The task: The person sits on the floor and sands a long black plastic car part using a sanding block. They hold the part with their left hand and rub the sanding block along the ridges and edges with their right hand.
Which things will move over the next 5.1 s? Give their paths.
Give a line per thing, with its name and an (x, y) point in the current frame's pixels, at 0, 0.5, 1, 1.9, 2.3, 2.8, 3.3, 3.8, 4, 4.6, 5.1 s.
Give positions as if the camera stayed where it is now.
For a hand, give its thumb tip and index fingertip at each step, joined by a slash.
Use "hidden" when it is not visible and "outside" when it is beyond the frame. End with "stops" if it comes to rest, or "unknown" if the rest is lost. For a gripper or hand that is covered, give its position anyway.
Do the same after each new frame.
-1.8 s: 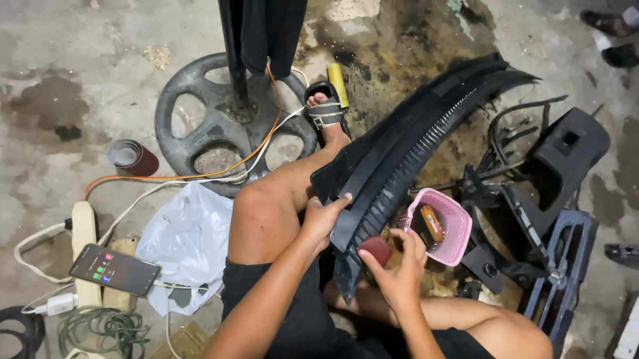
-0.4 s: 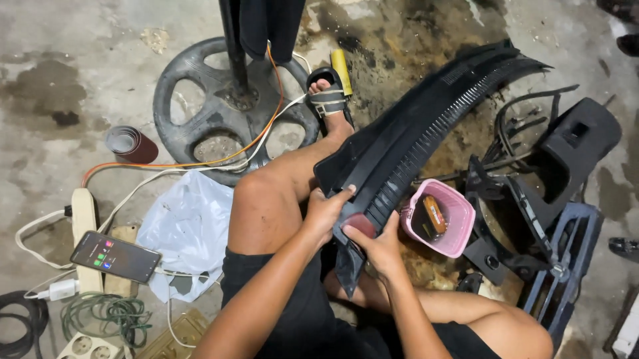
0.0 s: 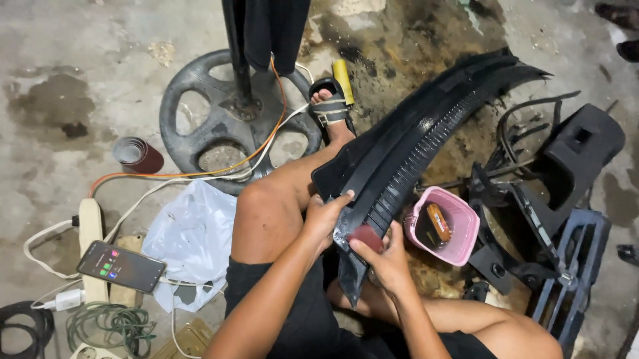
long black plastic car cowl panel: (409, 142) (412, 141) (407, 141) (414, 139) (423, 140) (438, 140) (457, 134) (458, 118) (442, 113) (504, 81) (482, 89)
folded red-brown sandpaper block: (365, 238) (379, 252) (373, 232) (371, 234) (383, 239) (514, 268) (518, 207) (468, 210) (475, 219) (503, 176) (502, 177)
left hand: (353, 192)/(352, 188) (356, 191)/(354, 189) (359, 187)/(348, 194) (361, 186)/(348, 189) (362, 190)/(360, 188) (373, 182)/(367, 176) (409, 163)/(383, 163) (404, 161)/(390, 147) (396, 173)/(390, 166) (447, 153)/(430, 129) (421, 155)/(413, 148)
right hand: (353, 242)/(375, 223) (368, 255)/(392, 235) (358, 230)/(395, 210) (357, 231)/(390, 215) (370, 238)/(402, 225) (503, 262)/(513, 258) (519, 202)/(520, 190) (467, 208)/(462, 202) (474, 218)/(469, 206) (501, 178)/(497, 169) (500, 180)/(499, 169)

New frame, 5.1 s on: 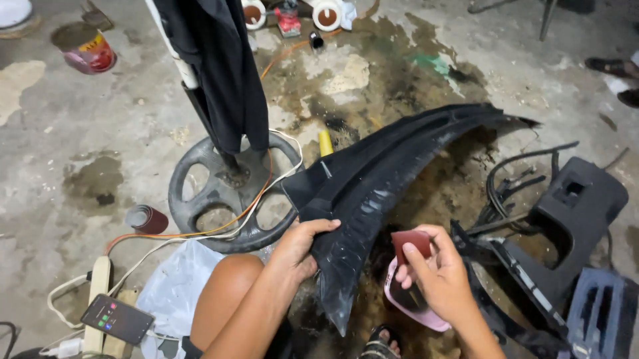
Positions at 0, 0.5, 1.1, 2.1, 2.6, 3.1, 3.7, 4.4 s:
long black plastic car cowl panel: (387, 168) (370, 165) (382, 160) (387, 172) (381, 173) (379, 174) (383, 181) (387, 183)
folded red-brown sandpaper block: (411, 245) (430, 284) (418, 285) (371, 270) (372, 265) (367, 264) (369, 269) (365, 258)
left hand: (339, 225)/(337, 219) (320, 236)/(310, 224) (335, 222)/(320, 221) (335, 216)/(335, 216) (336, 216)/(335, 218) (336, 217)/(335, 220) (343, 224)/(342, 227) (345, 227)/(341, 230)
right hand: (407, 248)/(411, 237) (433, 289)/(428, 285) (421, 279)/(414, 282) (357, 269)/(362, 266) (366, 267)/(366, 258) (359, 270)/(374, 268) (361, 270)/(371, 267) (354, 258)/(363, 258)

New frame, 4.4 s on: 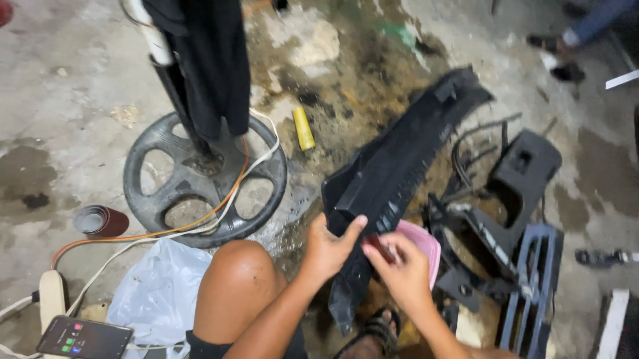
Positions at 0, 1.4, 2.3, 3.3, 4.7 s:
long black plastic car cowl panel: (401, 172) (399, 155) (388, 160) (396, 163) (393, 163)
folded red-brown sandpaper block: (379, 247) (372, 256) (378, 259) (372, 247) (383, 264)
left hand: (361, 219)/(354, 221) (350, 216)/(345, 222) (348, 209)/(349, 209) (350, 211)/(350, 216) (354, 203)/(350, 224)
right hand: (368, 248)/(377, 247) (359, 253)/(370, 259) (368, 258)/(375, 263) (361, 246)/(373, 256) (375, 263)/(373, 251)

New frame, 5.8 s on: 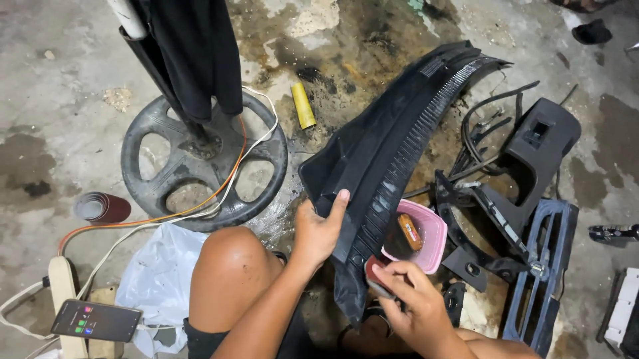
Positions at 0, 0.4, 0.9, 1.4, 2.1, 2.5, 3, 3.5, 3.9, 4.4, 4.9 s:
folded red-brown sandpaper block: (378, 276) (376, 266) (375, 265) (368, 256) (406, 241) (380, 251) (375, 252) (365, 246) (371, 257) (363, 242) (377, 256)
left hand: (345, 192)/(347, 198) (349, 196)/(347, 205) (343, 192)/(344, 198) (344, 195)/(345, 194) (348, 196)/(346, 206) (344, 198)/(339, 216) (346, 201)/(343, 209) (346, 203)/(343, 205) (342, 201)/(337, 208) (340, 199)/(338, 202) (340, 201)/(336, 200)
right hand: (377, 291)/(374, 267) (374, 275)/(366, 255) (376, 272)/(361, 255) (370, 265)/(369, 291) (413, 249)/(390, 255) (382, 270)/(379, 241) (377, 266)/(373, 242) (368, 258)/(363, 234) (375, 272)/(368, 245) (370, 257)/(358, 233) (376, 263)/(362, 248)

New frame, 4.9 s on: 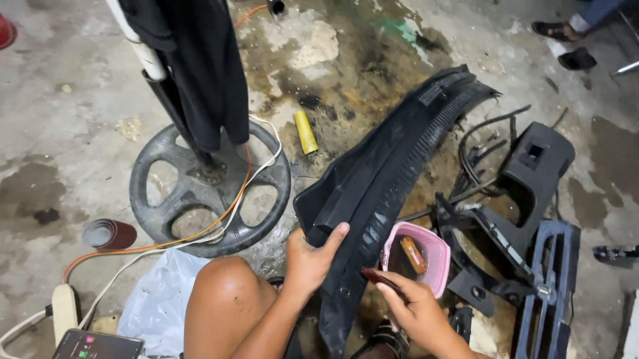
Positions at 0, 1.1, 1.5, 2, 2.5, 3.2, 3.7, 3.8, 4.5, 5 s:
folded red-brown sandpaper block: (380, 280) (384, 274) (384, 271) (384, 270) (367, 259) (381, 278) (377, 270) (378, 276) (370, 267) (369, 267)
left hand: (343, 226)/(339, 224) (347, 229)/(342, 236) (349, 233)/(343, 232) (346, 234)/(339, 235) (341, 232)/(331, 234) (347, 233)/(339, 233) (344, 232)/(334, 241) (344, 231)/(339, 235) stops
right hand: (380, 287)/(365, 272) (374, 275)/(395, 284) (370, 271)/(392, 281) (387, 276)/(375, 256) (354, 261)/(358, 255) (367, 278)/(364, 272) (362, 271)/(363, 266) (367, 277)/(364, 272) (364, 265)/(358, 256) (365, 263)/(359, 256)

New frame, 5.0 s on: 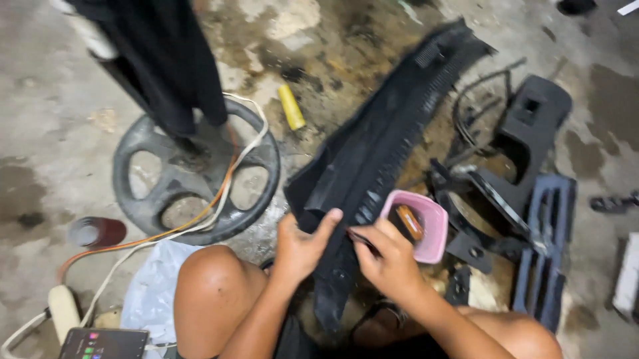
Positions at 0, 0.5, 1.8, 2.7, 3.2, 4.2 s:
long black plastic car cowl panel: (379, 142) (378, 142) (355, 140) (378, 152) (386, 155) (376, 152)
folded red-brown sandpaper block: (362, 240) (370, 247) (411, 236) (378, 244) (375, 247) (373, 244)
left hand: (337, 213)/(330, 210) (335, 211)/(327, 201) (309, 204)/(300, 192) (333, 218)/(326, 215) (345, 221)/(335, 217) (337, 213)/(330, 218)
right hand: (358, 237)/(351, 230) (360, 249)/(354, 243) (409, 242)/(405, 232) (370, 248)/(370, 239) (365, 244)/(366, 245) (363, 241)/(358, 234)

